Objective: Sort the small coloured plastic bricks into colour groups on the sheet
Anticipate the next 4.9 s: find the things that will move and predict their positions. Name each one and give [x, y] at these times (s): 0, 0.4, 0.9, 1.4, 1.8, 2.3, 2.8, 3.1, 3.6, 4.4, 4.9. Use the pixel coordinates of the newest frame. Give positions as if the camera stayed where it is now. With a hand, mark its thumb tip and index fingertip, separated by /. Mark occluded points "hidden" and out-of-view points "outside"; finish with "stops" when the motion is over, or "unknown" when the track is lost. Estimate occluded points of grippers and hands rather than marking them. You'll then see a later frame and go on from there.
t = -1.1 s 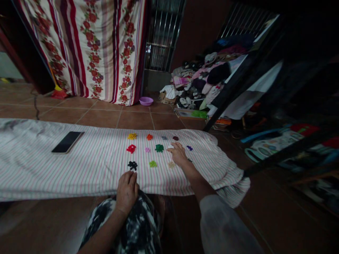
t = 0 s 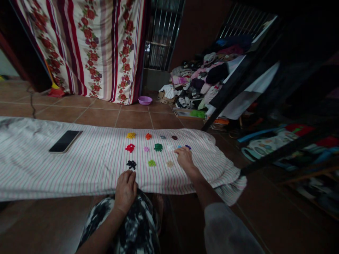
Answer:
right hand: [179, 154]/[173, 153] [179, 155]/[173, 153] [174, 155]/[168, 153] [172, 154]/[166, 152] [167, 153]/[161, 152] [165, 153]/[159, 151] [158, 154]/[154, 153] [158, 153]/[153, 150] [166, 151]/[163, 147] [165, 148]/[161, 140] [163, 146]/[159, 140]

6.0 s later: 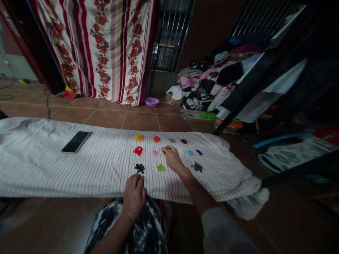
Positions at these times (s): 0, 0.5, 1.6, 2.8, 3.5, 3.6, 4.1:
left hand: [140, 185]/[145, 177] [141, 185]/[145, 177] [133, 197]/[139, 184] [122, 207]/[134, 190] [111, 198]/[114, 190] [109, 201]/[114, 192] [107, 210]/[114, 190]
right hand: [168, 155]/[160, 149] [168, 159]/[162, 156] [173, 183]/[164, 174] [165, 201]/[160, 187] [164, 203]/[159, 184] [163, 204]/[158, 184] [163, 209]/[158, 185]

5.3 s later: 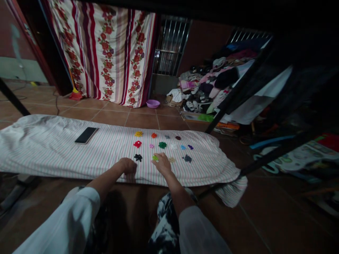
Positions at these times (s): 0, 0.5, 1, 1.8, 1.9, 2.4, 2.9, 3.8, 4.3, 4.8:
right hand: [153, 161]/[154, 155] [154, 159]/[154, 153] [154, 157]/[152, 157] [161, 161]/[159, 154] [161, 160]/[159, 154] [157, 162]/[156, 154] [155, 159]/[154, 154] [153, 158]/[153, 156] [156, 159]/[153, 153] [156, 159]/[153, 155]

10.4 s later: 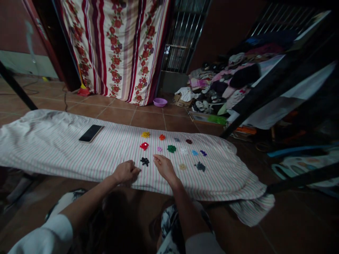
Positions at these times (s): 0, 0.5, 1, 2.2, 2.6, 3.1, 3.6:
black smartphone in pale case: [91, 133] [91, 133] [91, 133] [101, 138] [120, 138] [146, 151] [152, 148]
left hand: [139, 168]/[133, 175] [99, 147]/[99, 147] [93, 138]/[81, 135] [105, 140]/[106, 144] [123, 145]/[121, 143] [148, 162]/[141, 151] [145, 151]/[143, 150]
right hand: [155, 160]/[152, 157] [147, 161]/[146, 156] [149, 156]/[147, 153] [152, 155]/[149, 150] [150, 155]/[149, 151] [151, 141]/[148, 137] [163, 134]/[147, 137]

